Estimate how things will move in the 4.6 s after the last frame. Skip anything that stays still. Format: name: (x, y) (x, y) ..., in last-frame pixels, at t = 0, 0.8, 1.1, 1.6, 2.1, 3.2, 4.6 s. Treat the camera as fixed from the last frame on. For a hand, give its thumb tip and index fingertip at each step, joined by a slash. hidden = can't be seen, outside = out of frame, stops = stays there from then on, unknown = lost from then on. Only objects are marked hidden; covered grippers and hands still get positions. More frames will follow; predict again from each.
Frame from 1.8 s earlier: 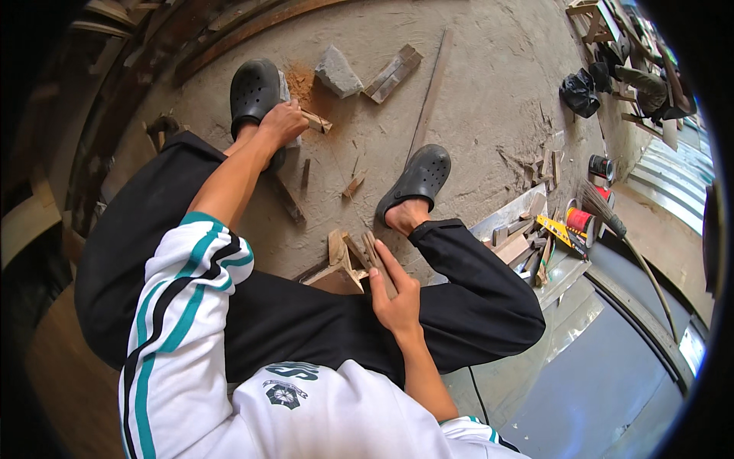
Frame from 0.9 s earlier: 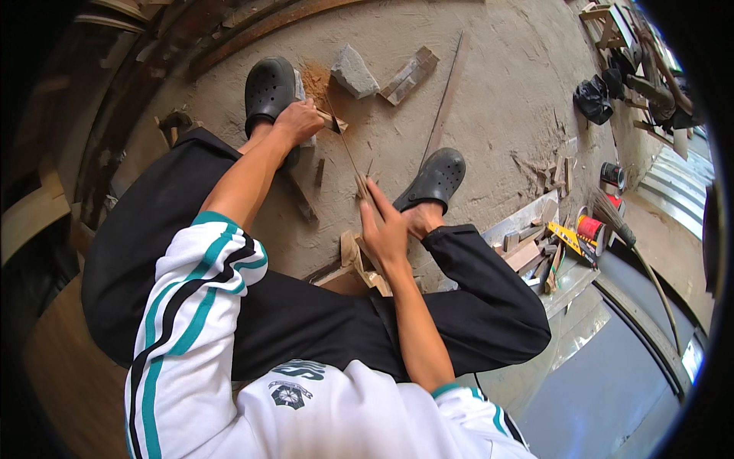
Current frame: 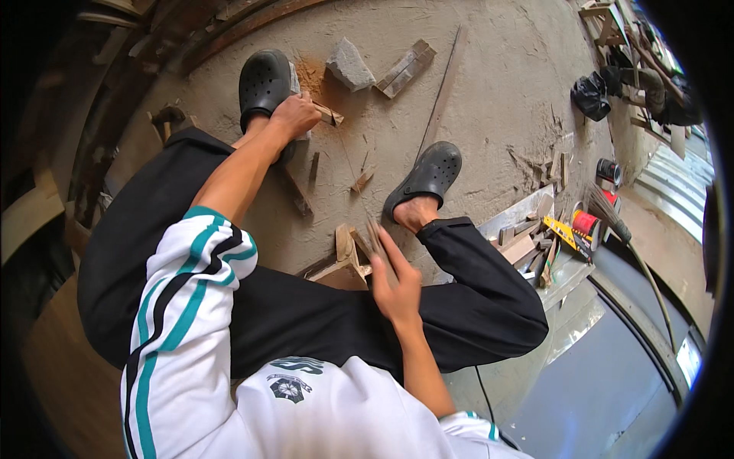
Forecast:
hand saw with wooden handle: (365, 207) (360, 170) (363, 200) (358, 165) (365, 208) (358, 176) (375, 177)
right hand: (376, 258)/(381, 231) (371, 209)/(375, 186) (378, 248)/(382, 223) (368, 213)/(372, 190) (381, 262)/(384, 235) (372, 220)/(375, 197) (397, 221)/(398, 198)

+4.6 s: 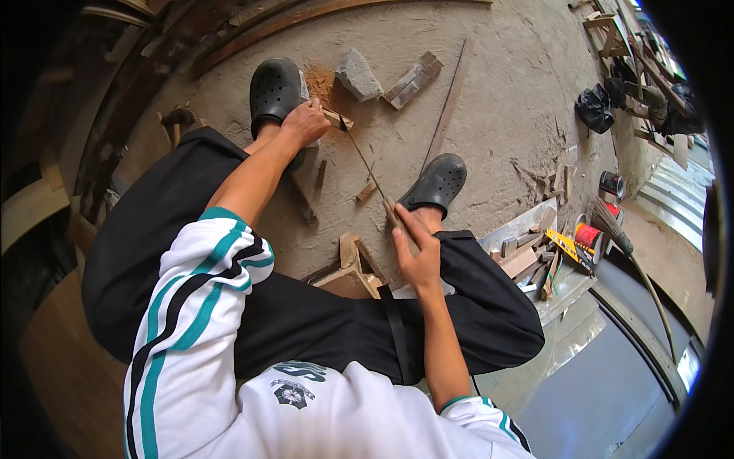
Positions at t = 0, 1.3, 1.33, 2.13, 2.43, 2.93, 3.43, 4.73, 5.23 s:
hand saw with wooden handle: (377, 187) (373, 195) (370, 201) (361, 196) (356, 184) (353, 181) (364, 190) (363, 202) (365, 182)
right hand: (399, 231)/(400, 207) (387, 235)/(392, 211) (384, 238)/(389, 213) (372, 234)/(378, 209) (364, 218)/(369, 195) (365, 230)/(371, 204) (377, 230)/(382, 205) (372, 248)/(380, 219) (379, 236)/(384, 210)

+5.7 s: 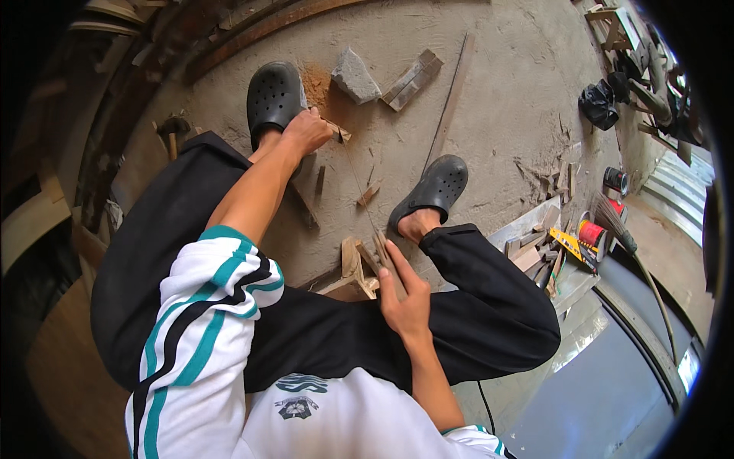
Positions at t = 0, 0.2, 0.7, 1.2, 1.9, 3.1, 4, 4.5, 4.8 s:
hand saw with wooden handle: (373, 221) (363, 195) (361, 182) (372, 219) (365, 182) (361, 175) (366, 191) (371, 223) (375, 223)
right hand: (384, 260)/(388, 234) (379, 243)/(382, 217) (376, 235)/(379, 210) (382, 247)/(387, 220) (378, 238)/(382, 215) (375, 228)/(378, 204) (380, 246)/(382, 222) (384, 261)/(387, 236) (385, 259)/(389, 236)

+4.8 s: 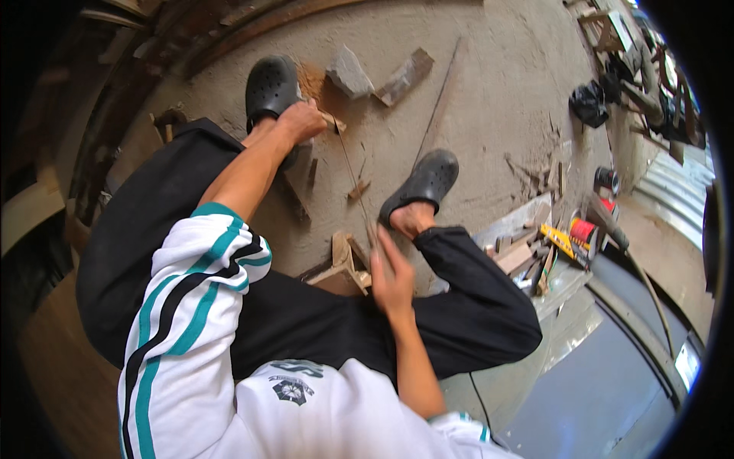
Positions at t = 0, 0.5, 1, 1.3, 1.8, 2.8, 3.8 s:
hand saw with wooden handle: (365, 212) (359, 206) (473, 239) (449, 242) (431, 233) (388, 217) (431, 203)
short wooden strip: (318, 117) (315, 117) (313, 111) (313, 112) (313, 112) (308, 121) (396, 141)
left hand: (312, 124)/(307, 123) (311, 123)/(306, 122) (336, 152)/(342, 119) (357, 185)/(357, 173) (311, 125)/(321, 107) (309, 118)/(308, 113) (438, 123)/(430, 122)
right hand: (374, 248)/(378, 225) (371, 249)/(377, 226) (466, 287)/(481, 265) (448, 293)/(462, 268) (426, 278)/(441, 254) (395, 260)/(407, 237) (433, 252)/(442, 231)

